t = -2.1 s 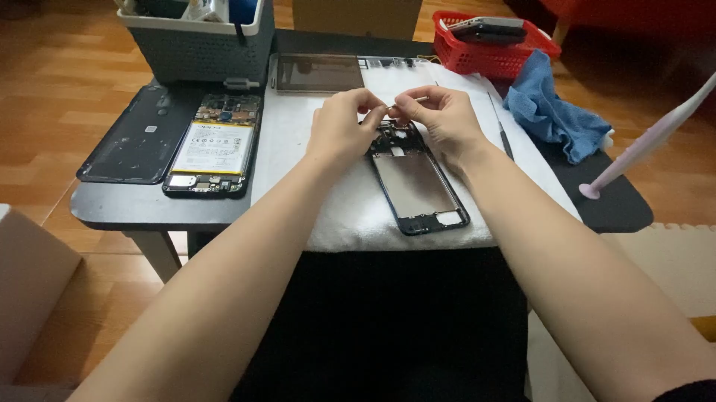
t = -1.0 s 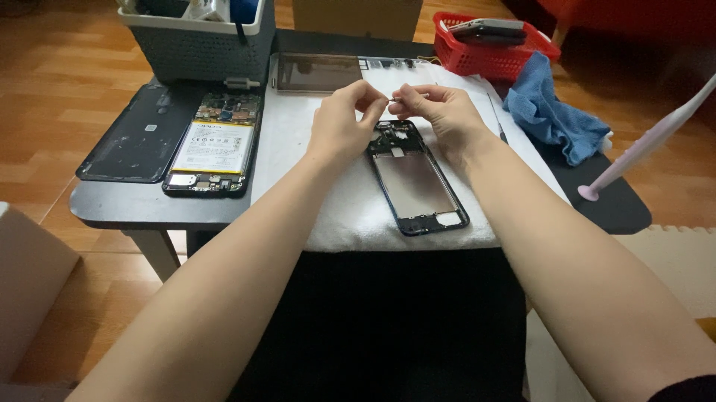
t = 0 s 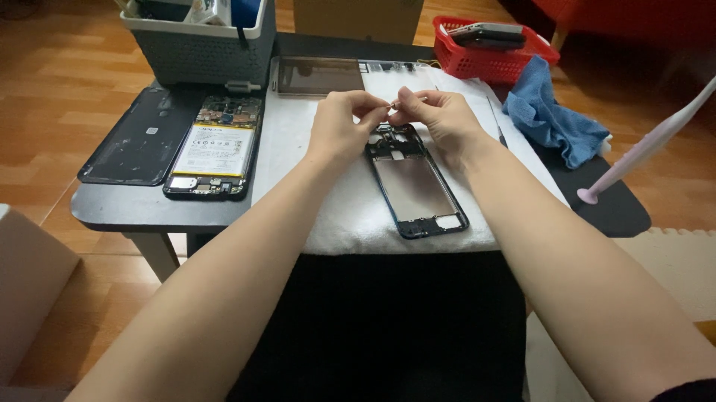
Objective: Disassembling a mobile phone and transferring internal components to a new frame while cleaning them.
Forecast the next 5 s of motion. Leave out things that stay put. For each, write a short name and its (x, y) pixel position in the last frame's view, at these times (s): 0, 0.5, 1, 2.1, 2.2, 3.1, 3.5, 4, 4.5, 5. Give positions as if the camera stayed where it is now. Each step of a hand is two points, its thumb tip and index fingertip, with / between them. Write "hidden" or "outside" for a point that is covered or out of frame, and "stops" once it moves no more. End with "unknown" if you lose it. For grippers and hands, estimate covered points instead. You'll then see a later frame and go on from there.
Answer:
small precision screwdriver: (414, 102) (413, 102) (411, 102) (408, 96) (406, 95) (405, 97) (406, 100) (400, 97) (407, 98) (398, 99)
right hand: (396, 86)/(391, 103) (401, 82)/(397, 107) (399, 85)/(401, 112) (392, 90)/(390, 88) (393, 84)/(384, 92) (392, 105)/(392, 100) (395, 104)/(384, 97) (402, 82)/(381, 95) (391, 95)/(401, 89) (401, 70)/(386, 90)

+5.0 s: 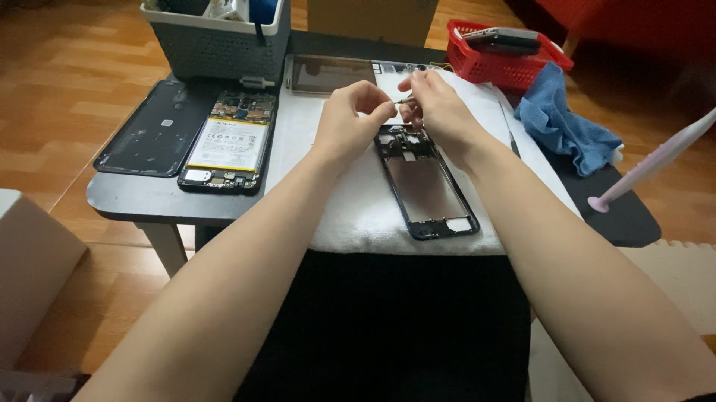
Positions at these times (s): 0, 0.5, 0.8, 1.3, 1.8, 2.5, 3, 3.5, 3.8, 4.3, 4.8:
small precision screwdriver: (413, 100) (415, 102) (417, 100) (422, 97) (421, 99) (421, 103) (424, 102) (430, 103) (431, 113) stops
left hand: (390, 106)/(392, 110) (391, 104)/(391, 102) (393, 105)/(391, 103) (394, 104)/(392, 103) (397, 109)/(394, 109) (370, 80)/(399, 111) (362, 78)/(391, 112) (383, 123)/(395, 117) (393, 134)/(400, 123) (389, 131)/(398, 129) (389, 131)/(399, 130)
right hand: (417, 72)/(401, 91) (411, 78)/(412, 115) (406, 84)/(411, 109) (400, 94)/(407, 99) (405, 104)/(406, 97) (412, 108)/(411, 100) (420, 107)/(418, 102) (420, 109)/(422, 102) (416, 119)/(422, 112) stops

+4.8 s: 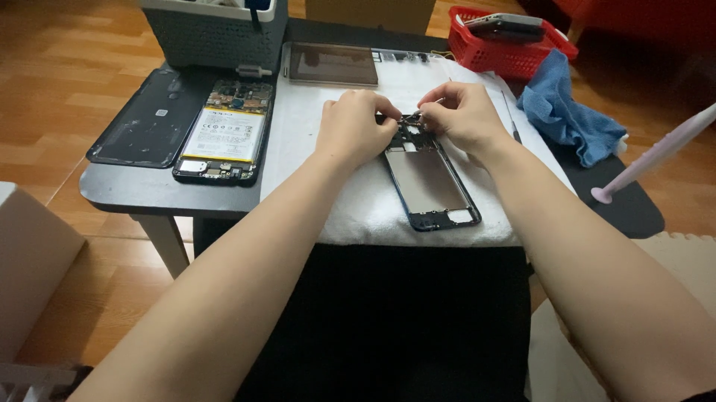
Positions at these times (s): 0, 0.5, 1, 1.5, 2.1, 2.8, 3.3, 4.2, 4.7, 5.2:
small precision screwdriver: (432, 105) (432, 105) (432, 104) (422, 97) (415, 99) (411, 102) (407, 102) (414, 97) stops
left hand: (390, 121)/(399, 120) (391, 122)/(399, 119) (390, 122)/(400, 118) (386, 122)/(400, 124) (385, 125)/(399, 124) (385, 124)/(399, 123) (383, 125)/(398, 125) (410, 131)/(413, 123) (408, 130)/(412, 127) (411, 128)/(415, 118)
right hand: (416, 113)/(419, 105) (416, 113)/(420, 103) (417, 113)/(418, 105) (422, 107)/(413, 108) (412, 106)/(408, 110) (393, 89)/(427, 114) (405, 94)/(419, 110) (394, 81)/(418, 103) (408, 96)/(415, 98) (397, 90)/(425, 104)

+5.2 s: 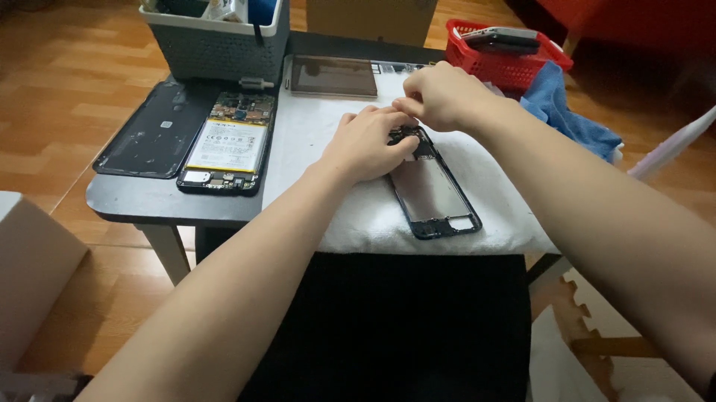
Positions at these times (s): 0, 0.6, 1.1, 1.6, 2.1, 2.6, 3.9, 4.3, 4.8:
left hand: (412, 138)/(415, 128) (402, 134)/(404, 142) (383, 125)/(397, 132) (381, 127)/(397, 133) (380, 127)/(397, 133) (380, 127)/(398, 132) (380, 127)/(395, 134) (378, 128)/(395, 131) (378, 130)/(388, 124)
right hand: (398, 101)/(424, 114) (408, 107)/(414, 111) (403, 105)/(422, 119) (402, 106)/(423, 121) (408, 104)/(427, 122) (405, 104)/(431, 120) (403, 112)/(426, 129) (407, 111)/(429, 123) (411, 115)/(417, 116)

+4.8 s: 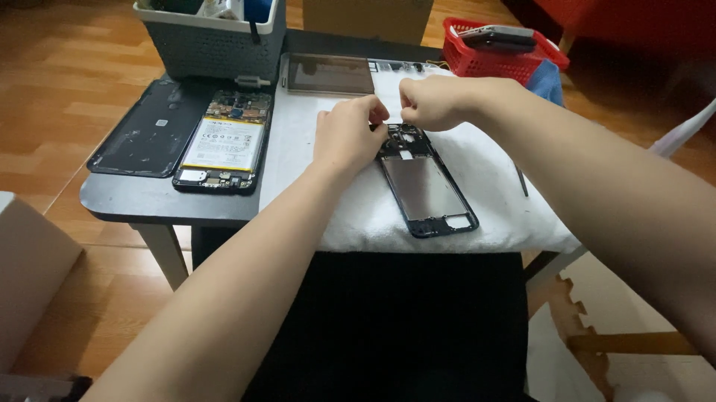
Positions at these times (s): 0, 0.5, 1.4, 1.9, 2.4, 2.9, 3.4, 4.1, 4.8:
right hand: (408, 112)/(414, 113) (410, 117)/(414, 117) (406, 114)/(412, 116) (407, 113)/(413, 116) (411, 117)/(412, 116) (406, 114)/(413, 114) (406, 116)/(414, 117) (397, 115)/(421, 126) (406, 115)/(399, 114)

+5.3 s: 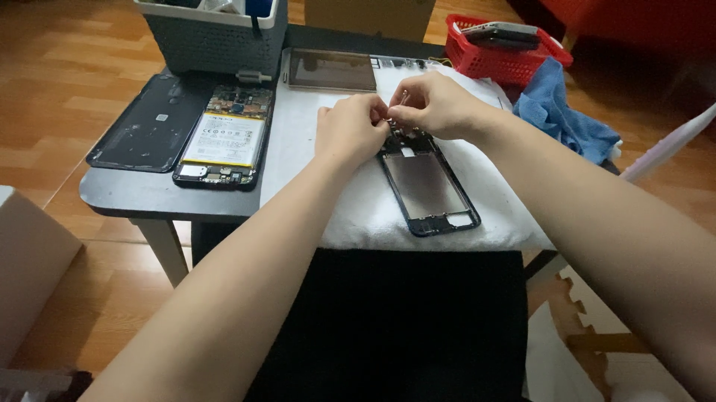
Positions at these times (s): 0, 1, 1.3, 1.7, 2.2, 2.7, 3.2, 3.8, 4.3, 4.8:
small precision screwdriver: (402, 103) (402, 101) (402, 99) (400, 99) (394, 101) (396, 102) (426, 102) (417, 102) stops
right hand: (389, 114)/(391, 115) (393, 109)/(395, 113) (394, 109)/(395, 115) (393, 106)/(393, 113) (384, 110)/(394, 115) (387, 108)/(395, 113) (415, 108)/(419, 115) (407, 108)/(409, 115) (407, 108)/(410, 115) (409, 107)/(408, 110)

